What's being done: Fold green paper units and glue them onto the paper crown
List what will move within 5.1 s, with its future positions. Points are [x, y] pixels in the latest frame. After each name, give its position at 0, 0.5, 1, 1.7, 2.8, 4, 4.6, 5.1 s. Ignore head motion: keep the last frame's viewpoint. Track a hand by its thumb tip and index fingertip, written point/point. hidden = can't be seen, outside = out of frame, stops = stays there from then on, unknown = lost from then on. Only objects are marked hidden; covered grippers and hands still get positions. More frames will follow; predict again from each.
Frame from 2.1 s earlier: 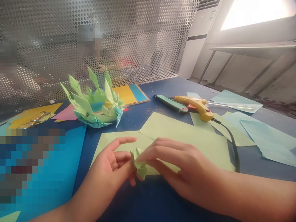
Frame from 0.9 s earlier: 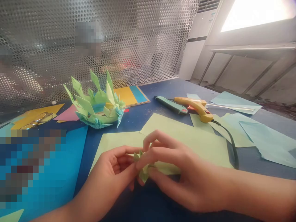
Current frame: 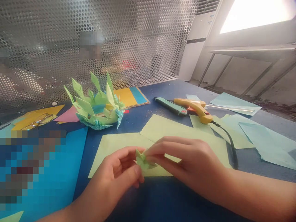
small folded green paper flower: [144, 161] [141, 165] [140, 156] [141, 163] [143, 163] [144, 198] [143, 167] [149, 174]
left hand: [145, 161]/[148, 154] [145, 162]/[149, 144] [145, 153]/[143, 149] [146, 159]/[157, 163] [139, 152]/[151, 149] [152, 168]/[142, 206] [143, 159]/[150, 158] [155, 162]/[159, 173]
right hand: [152, 154]/[148, 161] [149, 162]/[153, 174] [151, 154]/[158, 166] [153, 159]/[147, 173] [153, 163]/[154, 175] [173, 196]/[149, 191] [160, 175]/[152, 179] [170, 190]/[155, 190]

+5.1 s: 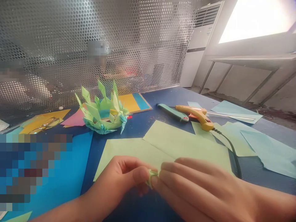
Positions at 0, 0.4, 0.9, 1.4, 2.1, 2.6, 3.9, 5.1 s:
small folded green paper flower: [152, 178] [150, 173] [147, 181] [144, 182] [142, 179] hidden [127, 152] [130, 157]
yellow hot glue gun: [196, 115] [196, 115] [196, 115] [196, 115] [196, 115] [196, 115] [200, 105] [181, 123]
left hand: [158, 165]/[162, 178] [162, 176]/[156, 171] [156, 185]/[154, 186] [150, 185]/[153, 181] [153, 186]/[157, 189] [154, 178]/[158, 183] [133, 150]/[138, 150] [143, 153]/[143, 164]
right hand: [172, 192]/[158, 194] [168, 188]/[158, 193] [154, 182]/[157, 184] [150, 178]/[146, 185] [148, 179]/[144, 184] [152, 183]/[137, 177] [198, 104]/[194, 102] [182, 127]/[179, 123]

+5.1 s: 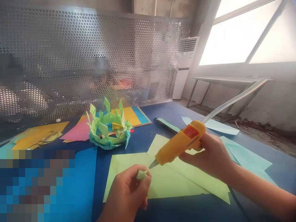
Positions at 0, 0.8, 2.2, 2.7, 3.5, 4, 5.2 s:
yellow hot glue gun: [183, 142] [185, 149] [185, 154] [185, 154] [185, 153] [183, 153] [194, 117]
left hand: [155, 171]/[153, 181] [156, 173]/[151, 165] [156, 177]/[152, 166] [156, 175]/[152, 165] [155, 174]/[150, 163] [154, 175]/[152, 162] [149, 168]/[143, 164]
right hand: [184, 145]/[182, 142] [178, 145]/[183, 144] [180, 149]/[183, 146] [179, 148]/[181, 145] [179, 147]/[181, 146] [179, 148]/[182, 147] [192, 123]/[194, 119]

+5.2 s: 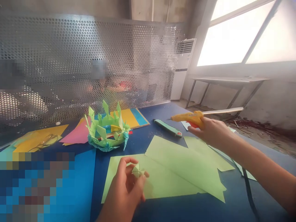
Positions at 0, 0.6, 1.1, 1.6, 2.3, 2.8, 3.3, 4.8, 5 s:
small folded green paper flower: [137, 171] [138, 166] [145, 170] [152, 169] [175, 178] [157, 165] [153, 164] [146, 162] [146, 163]
green paper crown: [108, 134] [108, 134] [108, 134] [108, 134] [123, 155] [121, 151] [122, 154] hidden [122, 152]
yellow hot glue gun: [191, 118] [201, 136] stops
left hand: [146, 169]/[140, 165] [143, 162]/[143, 165] [148, 167]/[148, 167] [109, 128]/[88, 103] [146, 153]/[145, 147] [137, 171]/[139, 157] [147, 174]/[150, 166] unknown
right hand: [189, 124]/[190, 120] [174, 133]/[174, 128] [162, 181]/[153, 180] [161, 170]/[159, 176] [196, 176]/[177, 176] [173, 165]/[160, 166] [169, 168]/[159, 166] [162, 166]/[152, 165] [162, 166]/[152, 165]

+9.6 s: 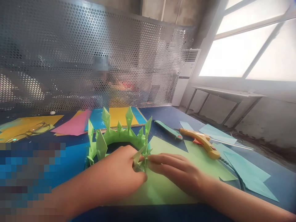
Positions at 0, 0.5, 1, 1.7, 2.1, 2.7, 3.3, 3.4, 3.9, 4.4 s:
small folded green paper flower: [145, 162] [145, 164] [146, 163] [155, 145] [158, 144] [163, 149] [169, 161] [171, 163] [180, 174] [178, 175]
green paper crown: [118, 149] [118, 149] [118, 149] [127, 135] [129, 133] [139, 135] [143, 140] [145, 140] [152, 143] [150, 144]
right hand: [163, 170]/[149, 170] [162, 164]/[150, 167] [162, 165]/[150, 167] [162, 152]/[160, 146] [167, 146]/[168, 148] [174, 154]/[156, 145] [182, 165]/[160, 151] [184, 170]/[164, 154] [198, 180]/[182, 174] [193, 184]/[184, 178]

